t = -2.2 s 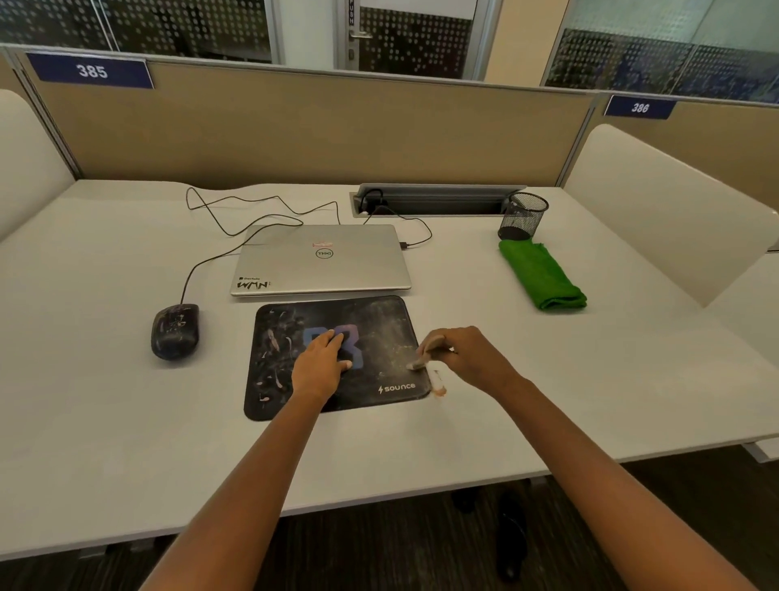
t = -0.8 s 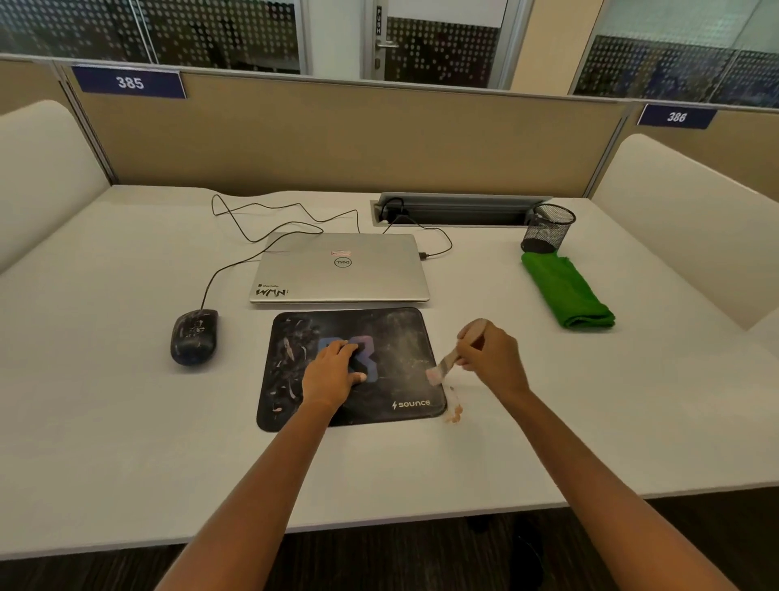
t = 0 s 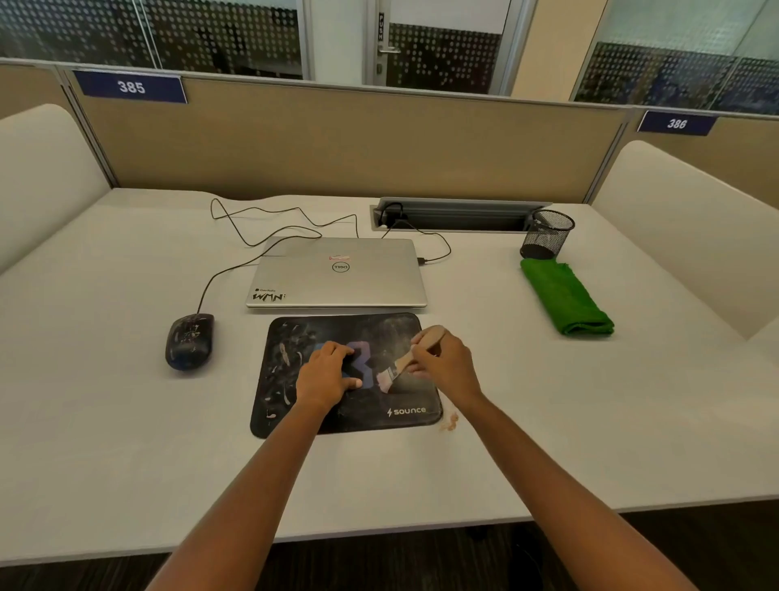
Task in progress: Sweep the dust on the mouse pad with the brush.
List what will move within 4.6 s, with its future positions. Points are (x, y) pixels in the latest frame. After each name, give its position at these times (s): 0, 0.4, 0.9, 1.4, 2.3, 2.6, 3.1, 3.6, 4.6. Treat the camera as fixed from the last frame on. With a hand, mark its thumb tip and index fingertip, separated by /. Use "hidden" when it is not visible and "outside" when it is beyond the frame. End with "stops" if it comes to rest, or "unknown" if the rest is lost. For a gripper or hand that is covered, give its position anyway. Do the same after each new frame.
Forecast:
small wooden-handled brush: (410, 357) (438, 341) (450, 319) (429, 299) (440, 343) (455, 383) (462, 388) (462, 378) (412, 303)
left hand: (360, 376)/(351, 345) (359, 376)/(351, 346) (362, 376)/(352, 346) (388, 370)/(370, 325) (387, 370)/(369, 326) (387, 369)/(369, 326) (388, 369)/(369, 327) (386, 369)/(368, 326) (363, 342)/(357, 313)
right hand: (415, 345)/(412, 344) (443, 335)/(440, 334) (456, 310)/(455, 309) (430, 287)/(431, 293) (443, 327)/(440, 341) (457, 355)/(453, 377) (465, 369)/(458, 384) (465, 364)/(457, 373) (409, 303)/(403, 300)

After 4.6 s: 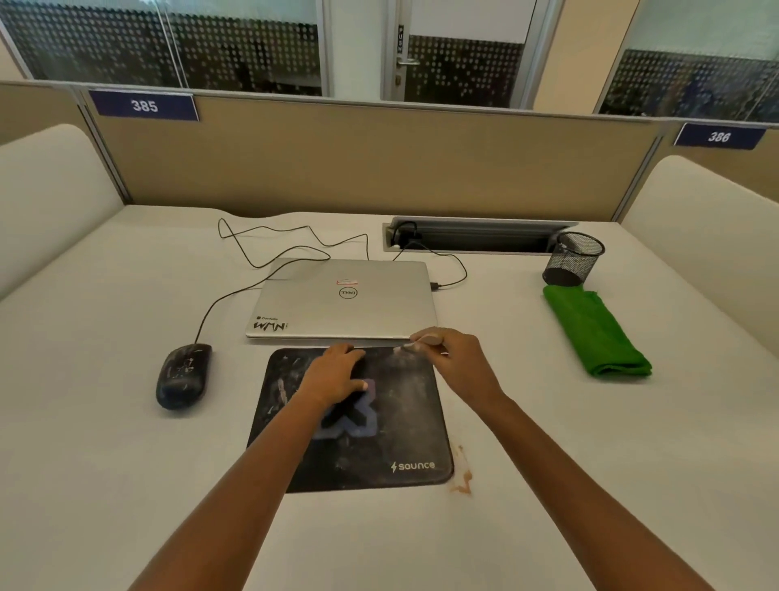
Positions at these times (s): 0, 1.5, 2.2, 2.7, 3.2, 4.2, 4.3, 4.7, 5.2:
small wooden-handled brush: (421, 342) (385, 397) (355, 422) (352, 446) (411, 440) (471, 440) (495, 427) (459, 411) (442, 342)
left hand: (368, 380)/(363, 346) (348, 404)/(354, 364) (332, 419)/(339, 378) (329, 418)/(337, 379) (334, 416)/(338, 381) (335, 417)/(338, 382) (335, 418)/(338, 383) (336, 419)/(339, 383) (381, 419)/(384, 363)
right hand: (418, 343)/(412, 338) (391, 400)/(380, 403) (363, 423)/(351, 419) (358, 452)/(342, 444) (420, 433)/(409, 434) (478, 429)/(474, 430) (501, 419)/(495, 420) (464, 402)/(460, 400) (446, 331)/(446, 334)

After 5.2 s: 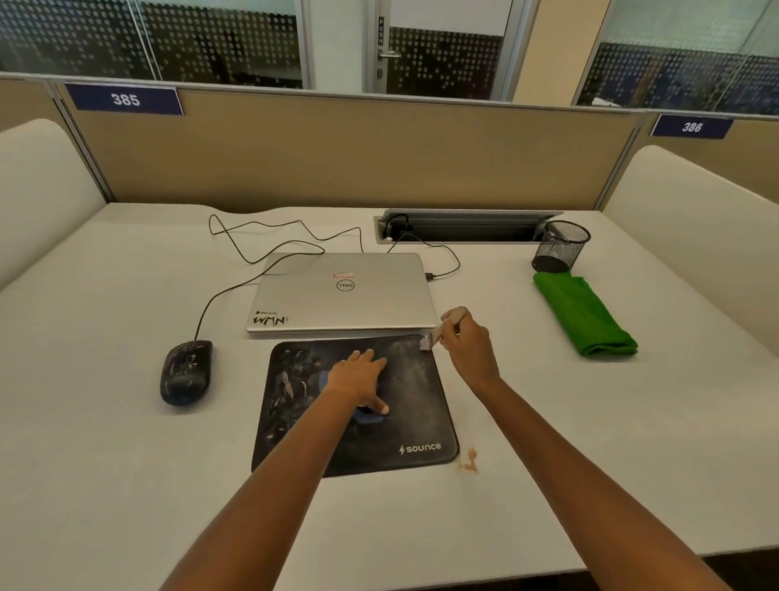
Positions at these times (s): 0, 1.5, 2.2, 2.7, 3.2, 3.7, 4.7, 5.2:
small wooden-handled brush: (442, 329) (474, 419) (441, 371) (440, 370) (420, 294) (416, 328) (397, 314) (401, 317)
black mouse pad with logo: (354, 402) (354, 402) (354, 402) (356, 405) (356, 366) (350, 367) stops
left hand: (386, 405)/(385, 352) (384, 407)/(384, 353) (364, 355)/(366, 332) (366, 336)/(361, 324) (365, 297)/(363, 291) (366, 298)/(365, 296) (370, 320)/(372, 308) (369, 339)/(373, 312)
right hand: (446, 318)/(446, 321) (480, 403)/(471, 414) (448, 357)/(443, 357) (442, 360)/(441, 359) (424, 289)/(423, 281) (418, 316)/(417, 319) (400, 304)/(397, 305) (400, 304)/(399, 313)

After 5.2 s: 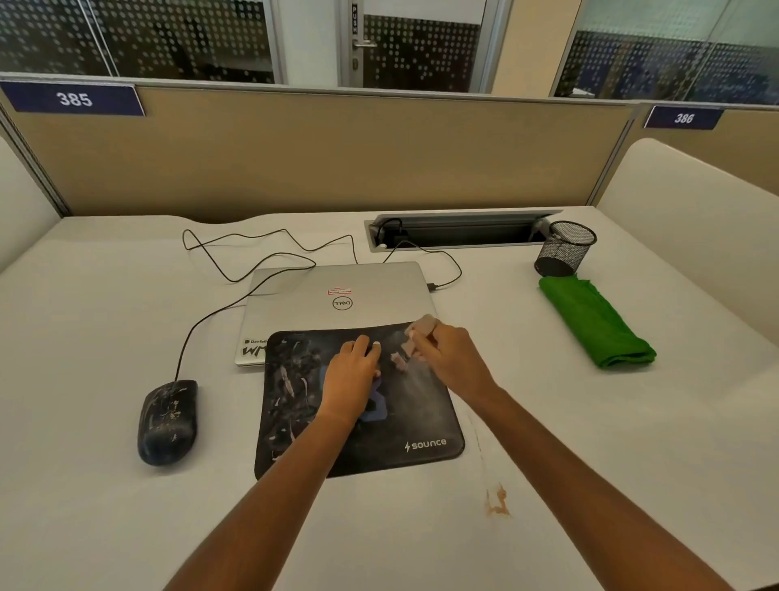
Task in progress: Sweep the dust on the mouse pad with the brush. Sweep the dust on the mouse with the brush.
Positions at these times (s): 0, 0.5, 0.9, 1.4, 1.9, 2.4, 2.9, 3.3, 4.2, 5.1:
small wooden-handled brush: (413, 344) (418, 361) (439, 397) (438, 379) (440, 373) (449, 340) (465, 402) (472, 440) (525, 430) (419, 404)
left hand: (374, 365)/(376, 333) (377, 372)/(374, 335) (374, 385)/(365, 347) (374, 386)/(367, 349) (373, 385)/(367, 350) (373, 386)/(366, 350) (373, 386)/(366, 350) (375, 387)/(366, 351) (411, 420)/(388, 383) (336, 405)/(320, 368)
right hand: (411, 330)/(410, 338) (417, 343)/(421, 361) (434, 378)/(435, 393) (438, 366)/(434, 376) (441, 365)/(435, 373) (453, 341)/(444, 337) (467, 397)/(455, 399) (481, 434)/(473, 451) (527, 423)/(515, 419) (425, 399)/(421, 388)

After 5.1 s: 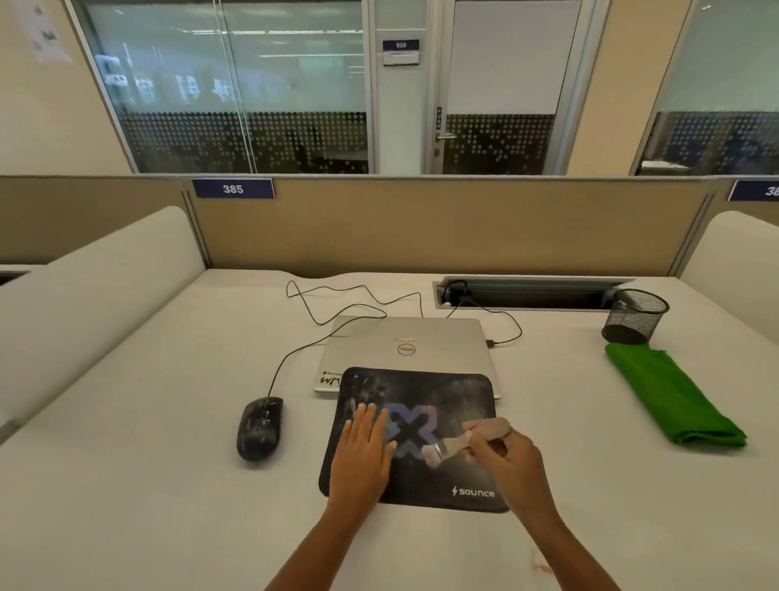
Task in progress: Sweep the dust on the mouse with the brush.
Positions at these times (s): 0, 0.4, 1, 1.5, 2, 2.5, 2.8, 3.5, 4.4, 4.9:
small wooden-handled brush: (465, 441) (365, 412) (311, 372) (311, 381) (313, 383) (313, 382) (297, 391) (313, 407) (260, 407) (265, 414)
left hand: (391, 435)/(381, 400) (293, 414)/(283, 386) (253, 459)/(241, 382) (249, 456)/(247, 377) (246, 458)/(250, 378) (245, 457)/(251, 379) (246, 457)/(252, 380) (249, 458)/(256, 382) stops
right hand: (471, 437)/(468, 427) (373, 416)/(382, 401) (319, 363)/(316, 360) (317, 370)/(312, 370) (317, 373)/(315, 375) (317, 369)/(314, 370) (303, 381)/(298, 380) (319, 394)/(316, 393) (267, 397)/(259, 396) (274, 404)/(265, 402)

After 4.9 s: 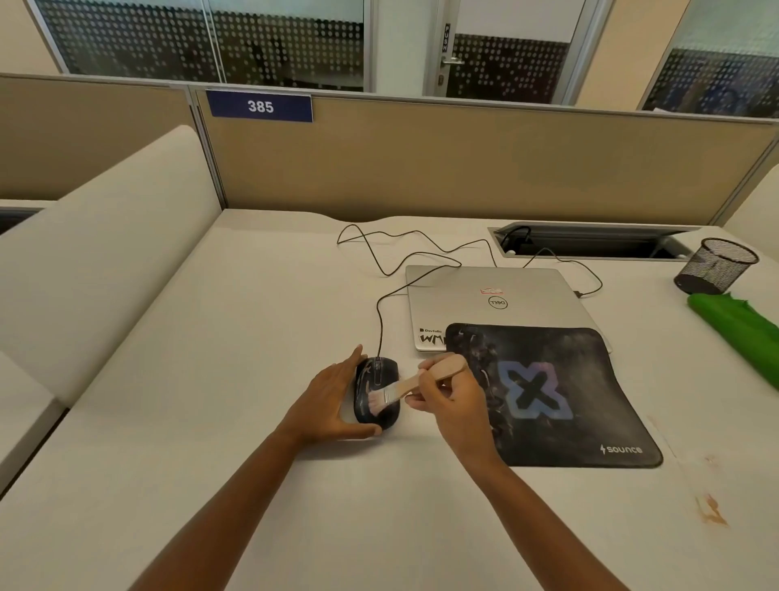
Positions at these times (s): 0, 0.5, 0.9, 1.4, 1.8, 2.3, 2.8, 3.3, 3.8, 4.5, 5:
small wooden-handled brush: (415, 383) (417, 379) (423, 343) (414, 399) (419, 405) (428, 377) (438, 439) (420, 366) (435, 368) (426, 417) (467, 437)
right hand: (420, 371)/(417, 369) (420, 362)/(420, 364) (426, 338)/(421, 333) (415, 403)/(406, 391) (421, 414)/(410, 398) (432, 382)/(426, 369) (446, 438)/(436, 430) (423, 364)/(418, 356) (440, 373)/(434, 360) (426, 418)/(415, 413) (467, 437)/(457, 429)

